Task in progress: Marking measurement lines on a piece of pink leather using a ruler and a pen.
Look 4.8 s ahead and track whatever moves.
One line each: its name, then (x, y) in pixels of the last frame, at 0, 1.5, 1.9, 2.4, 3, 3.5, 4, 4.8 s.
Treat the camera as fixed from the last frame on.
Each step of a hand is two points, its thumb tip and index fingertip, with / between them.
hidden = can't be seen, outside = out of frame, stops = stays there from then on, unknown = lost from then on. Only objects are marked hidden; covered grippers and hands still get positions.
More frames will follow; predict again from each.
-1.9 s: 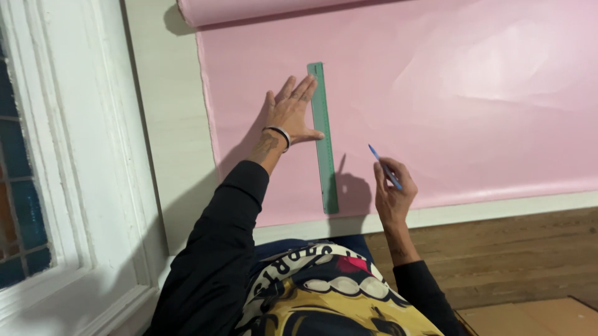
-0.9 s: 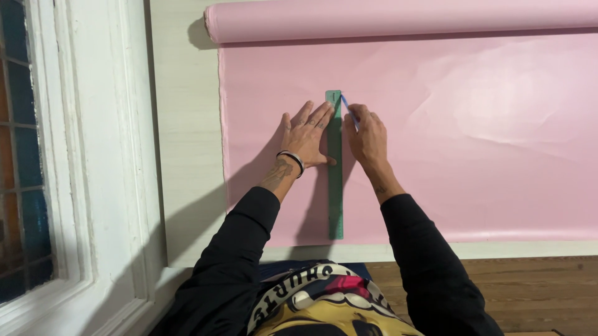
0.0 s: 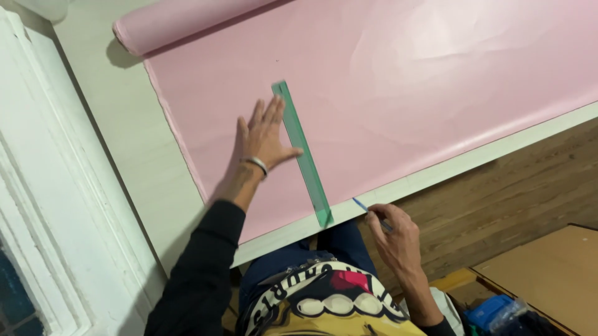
green plastic ruler: (303, 154) (315, 178) (314, 177) (314, 175) (316, 182) (340, 181) (348, 184) hidden
blue ballpoint pen: (372, 214) (347, 212) (340, 199) (343, 211) (471, 249) outside outside outside
left hand: (302, 156)/(281, 98) (315, 179)/(294, 124) (314, 178)/(293, 122) (313, 177)/(292, 121) (309, 179)/(277, 127) (336, 181)/(309, 148) (444, 169)/(429, 136) (467, 150)/(444, 128)
right hand: (371, 213)/(373, 208) (345, 215)/(347, 204) (337, 202)/(339, 194) (344, 218)/(345, 208) (462, 267)/(465, 251) (590, 283)/(593, 275) (589, 246)/(587, 237) outside

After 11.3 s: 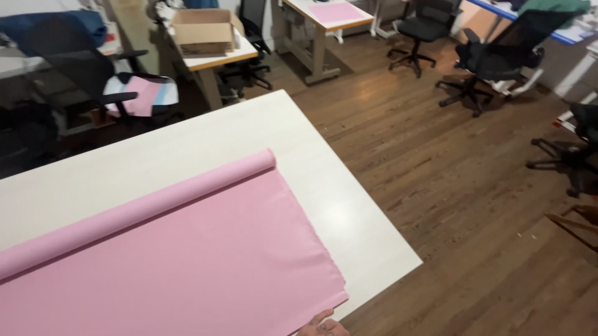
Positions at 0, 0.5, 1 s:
blue ballpoint pen: hidden (394, 283) (348, 278)
left hand: outside/(355, 329) (375, 273)/(375, 271) (354, 287)/(344, 278)

